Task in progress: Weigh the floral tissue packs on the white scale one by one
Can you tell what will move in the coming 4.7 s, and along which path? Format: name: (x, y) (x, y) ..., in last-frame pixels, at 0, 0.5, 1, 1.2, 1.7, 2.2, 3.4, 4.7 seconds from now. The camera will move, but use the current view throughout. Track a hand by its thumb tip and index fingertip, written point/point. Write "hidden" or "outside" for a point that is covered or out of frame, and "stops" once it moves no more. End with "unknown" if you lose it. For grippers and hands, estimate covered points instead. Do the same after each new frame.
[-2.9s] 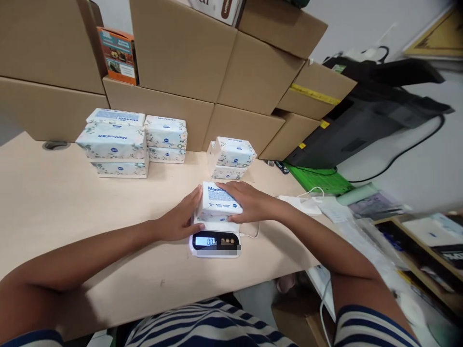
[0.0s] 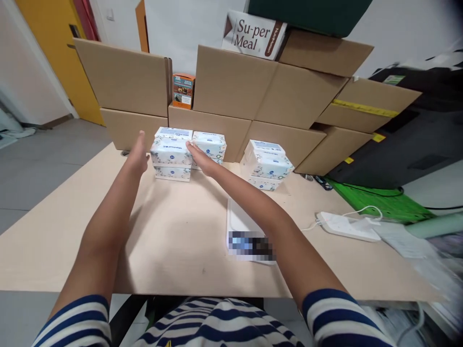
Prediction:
floral tissue pack: (171, 152) (215, 142) (262, 205) (263, 204) (263, 204) (263, 204) (272, 200) (270, 187)
right hand: (182, 139)/(190, 142) (248, 163)/(244, 126) (309, 208)/(281, 196) (334, 188)/(316, 178) (335, 196)/(328, 187) (329, 195)/(325, 187) (278, 226)/(305, 180) (281, 199)/(282, 186)

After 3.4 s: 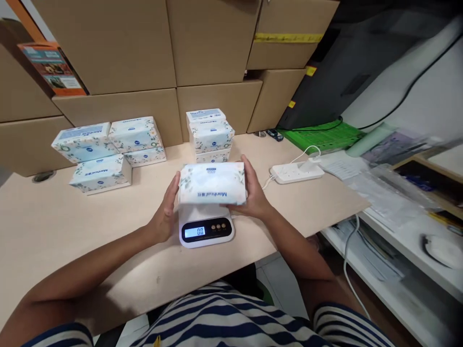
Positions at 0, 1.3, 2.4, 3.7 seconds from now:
floral tissue pack: (212, 184) (216, 166) (222, 170) (222, 170)
right hand: (222, 210)/(239, 151) (232, 174)/(231, 159) (242, 173)/(255, 148) (241, 172)/(250, 148)

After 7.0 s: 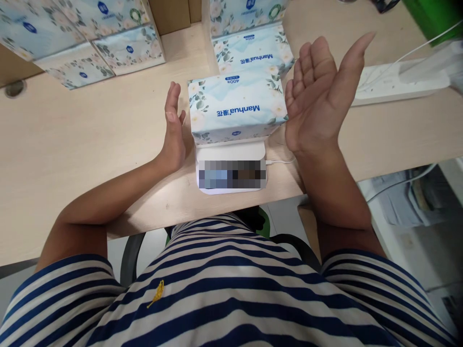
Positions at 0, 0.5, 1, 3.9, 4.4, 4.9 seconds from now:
floral tissue pack: (237, 107) (237, 107) (231, 113) (253, 39) (253, 20) (265, 18)
floral tissue pack: (33, 27) (33, 27) (33, 27) hidden hidden outside
right hand: (377, 34)/(307, 38) (367, 39)/(301, 38) (254, 142)/(252, 67) (259, 75)/(280, 39) (262, 66)/(281, 34) (286, 57)/outside

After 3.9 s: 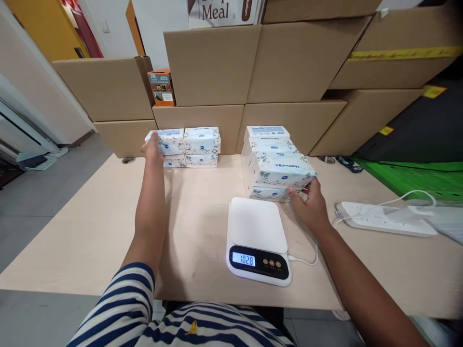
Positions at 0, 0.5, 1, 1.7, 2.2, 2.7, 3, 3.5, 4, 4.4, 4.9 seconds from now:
floral tissue pack: hidden hidden (157, 119) (260, 207) (274, 211) stops
right hand: (286, 188)/(299, 172) (289, 185)/(300, 171) (305, 186)/(340, 159) (274, 228)/(288, 187) (344, 230)/(321, 187) (340, 231)/(318, 186) (339, 232)/(320, 190) (336, 234)/(320, 191) (339, 232)/(319, 187) (335, 230)/(315, 187) (333, 228)/(318, 186)

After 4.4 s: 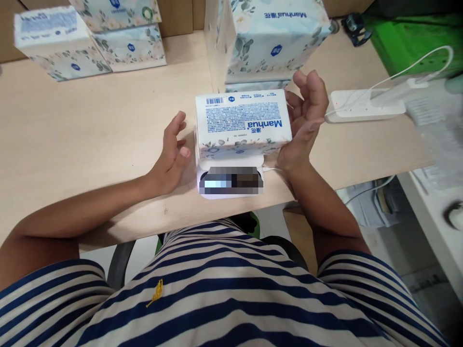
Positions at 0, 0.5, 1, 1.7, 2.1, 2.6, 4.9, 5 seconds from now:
floral tissue pack: (242, 123) (242, 123) (235, 131) outside outside (168, 25) (180, 15) (180, 15)
floral tissue pack: (116, 14) (116, 14) (116, 14) (116, 14) outside outside (247, 111) (238, 127)
left hand: (184, 158)/(183, 115) (183, 155)/(185, 115) (186, 160)/(197, 121) unknown
right hand: (315, 131)/(302, 71) (313, 129)/(306, 68) (239, 168)/(300, 85) outside outside (158, 47)/(171, 19) (260, 151)/(291, 99) (254, 153)/(268, 112)

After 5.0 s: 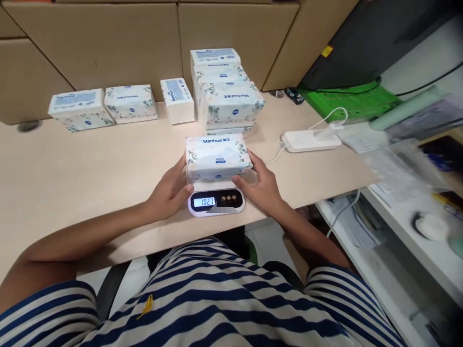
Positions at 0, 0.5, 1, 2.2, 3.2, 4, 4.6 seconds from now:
floral tissue pack: (217, 157) (217, 154) (217, 154) (217, 154) (217, 154) (206, 157) (152, 113)
left hand: (192, 190)/(191, 151) (152, 146)/(165, 124) (165, 152)/(178, 129) (172, 168)/(182, 137) (181, 170)/(183, 139) (193, 189)/(167, 130) (153, 161)/(94, 73)
right hand: (232, 175)/(240, 146) (303, 112)/(285, 87) (312, 115)/(288, 100) (305, 120)/(284, 105) (294, 121)/(279, 101) (216, 188)/(217, 121) (190, 160)/(169, 74)

